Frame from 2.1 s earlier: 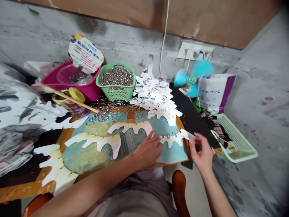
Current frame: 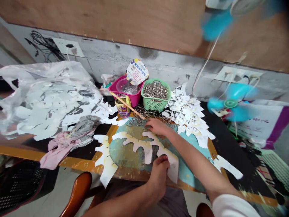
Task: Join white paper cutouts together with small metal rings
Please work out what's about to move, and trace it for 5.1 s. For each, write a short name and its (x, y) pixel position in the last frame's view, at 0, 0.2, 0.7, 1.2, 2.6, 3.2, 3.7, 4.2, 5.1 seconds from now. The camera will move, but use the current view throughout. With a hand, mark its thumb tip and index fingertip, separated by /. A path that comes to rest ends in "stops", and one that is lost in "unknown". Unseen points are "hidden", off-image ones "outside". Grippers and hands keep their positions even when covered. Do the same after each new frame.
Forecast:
white paper cutout with yellow glue edge: (162, 149) (161, 148) (167, 149) hidden (167, 152) (167, 155) (165, 161) (167, 167) (172, 164)
small metal ring: hidden hidden (181, 129) (216, 131) (179, 158) (179, 161) (180, 167) (181, 164) hidden
left hand: (173, 162)/(169, 160) (172, 154)/(169, 159) (176, 159)/(169, 159) unknown
right hand: (150, 128)/(145, 128) (151, 128)/(148, 129) (177, 135)/(178, 133) (218, 133)/(220, 133) (181, 162)/(177, 160) (182, 164)/(178, 166) (183, 167)/(181, 170) (183, 169)/(180, 170) (185, 169)/(181, 171)

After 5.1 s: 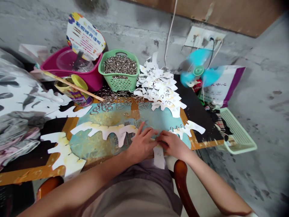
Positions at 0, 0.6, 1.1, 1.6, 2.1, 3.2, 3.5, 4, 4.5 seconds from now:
left hand: (155, 142)/(156, 145) (155, 142)/(159, 143) (155, 143)/(156, 146) (156, 143)/(158, 143) (157, 144)/(158, 146) (155, 144)/(160, 139) stops
right hand: (159, 142)/(155, 144) (162, 147)/(159, 149) (161, 142)/(157, 144) (164, 143)/(159, 146) (163, 145)/(160, 142) (165, 146)/(165, 146) (163, 143)/(160, 144) (162, 146)/(159, 149) (163, 147)/(159, 151)

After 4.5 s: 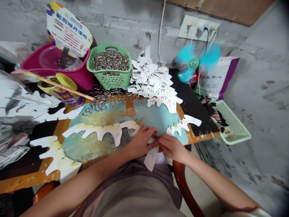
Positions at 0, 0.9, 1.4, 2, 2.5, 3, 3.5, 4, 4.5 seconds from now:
white paper cutout with yellow glue edge: (148, 134) (148, 132) (149, 132) (151, 132) (151, 133) (148, 140) stops
left hand: (156, 143)/(158, 135) (156, 145)/(158, 145) (156, 144)/(156, 146) (155, 144)/(154, 147) (154, 141)/(160, 141) (154, 149)/(156, 150) (156, 144)/(155, 147) (152, 145)/(157, 145) (154, 141)/(161, 144)
right hand: (160, 144)/(157, 148) (163, 150)/(157, 148) (162, 152)/(158, 150) (162, 159)/(157, 150) (162, 157)/(157, 149) (165, 156)/(158, 148) (164, 158)/(157, 150) stops

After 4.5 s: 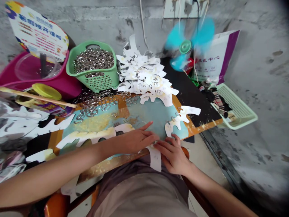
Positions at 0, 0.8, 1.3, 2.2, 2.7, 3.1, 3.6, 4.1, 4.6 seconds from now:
white paper cutout with yellow glue edge: (144, 137) (143, 138) (140, 137) (139, 151) (143, 150) (139, 142) (128, 132) (122, 137) (123, 134)
small metal ring: (154, 140) (153, 141) (150, 140) (147, 141) (147, 139) (153, 132) (148, 134) (144, 141) (143, 138)
left hand: (151, 140)/(158, 142) (146, 157)/(150, 151) (144, 158)/(151, 149) (147, 145)/(141, 157) (145, 143)/(144, 152) (125, 149)/(132, 158) (140, 139)/(141, 137) (137, 143)/(128, 139) (133, 140)/(129, 137)
right hand: (163, 155)/(153, 146) (164, 157)/(154, 148) (156, 145)/(155, 134) (154, 144)/(159, 123) (154, 143)/(154, 122) (155, 139)/(162, 119) (161, 138)/(156, 123) (112, 108)/(110, 109) (126, 114)/(124, 110)

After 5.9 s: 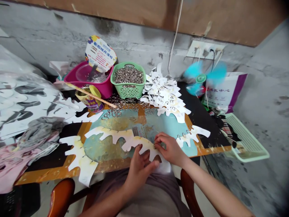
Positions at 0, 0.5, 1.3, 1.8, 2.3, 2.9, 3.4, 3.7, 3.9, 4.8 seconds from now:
white paper cutout with yellow glue edge: (145, 145) (146, 150) (152, 154) stops
left hand: (157, 162)/(147, 149) (152, 149)/(156, 142) (153, 151)/(155, 155) (152, 150)/(154, 152) (153, 150)/(154, 153) (153, 152)/(157, 153) stops
right hand: (156, 145)/(155, 148) (157, 149)/(153, 149) (158, 151)/(154, 153) (162, 152)/(155, 144) (157, 150)/(155, 153) (163, 157)/(157, 156) (164, 152)/(157, 151) (160, 151)/(159, 151) (159, 151)/(158, 151) (165, 156)/(162, 145)

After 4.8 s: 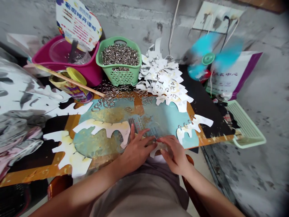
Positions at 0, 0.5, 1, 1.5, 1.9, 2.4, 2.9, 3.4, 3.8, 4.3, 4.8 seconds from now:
white paper cutout with yellow glue edge: (153, 148) (153, 148) (152, 148) (152, 148) (152, 150) (153, 148) (153, 150) (153, 150) (148, 145) (158, 160) (154, 142)
small metal ring: hidden hidden hidden (162, 140) (162, 140) (162, 140) (161, 140) hidden hidden hidden (172, 139)
small metal ring: (154, 140) (154, 140) (156, 143) (155, 141) (155, 141) (155, 141) (154, 141) (154, 141) (155, 143) (157, 146) (161, 137)
left hand: (152, 147)/(158, 146) (153, 146)/(156, 146) (151, 140)/(159, 140) (147, 145)/(151, 145) (154, 145)/(164, 144) (150, 144)/(156, 143) (152, 153)/(149, 151) (148, 152)/(152, 149) (152, 149)/(153, 138) (159, 149)/(145, 162) (142, 143)/(144, 125)
right hand: (165, 150)/(161, 138) (160, 153)/(159, 138) (159, 153)/(158, 139) (159, 155)/(154, 147) (159, 155)/(153, 148) (160, 152)/(156, 145) (156, 155)/(155, 153) (158, 142)/(157, 139) (158, 147)/(158, 144) (172, 155)/(162, 134) (161, 146)/(161, 128)

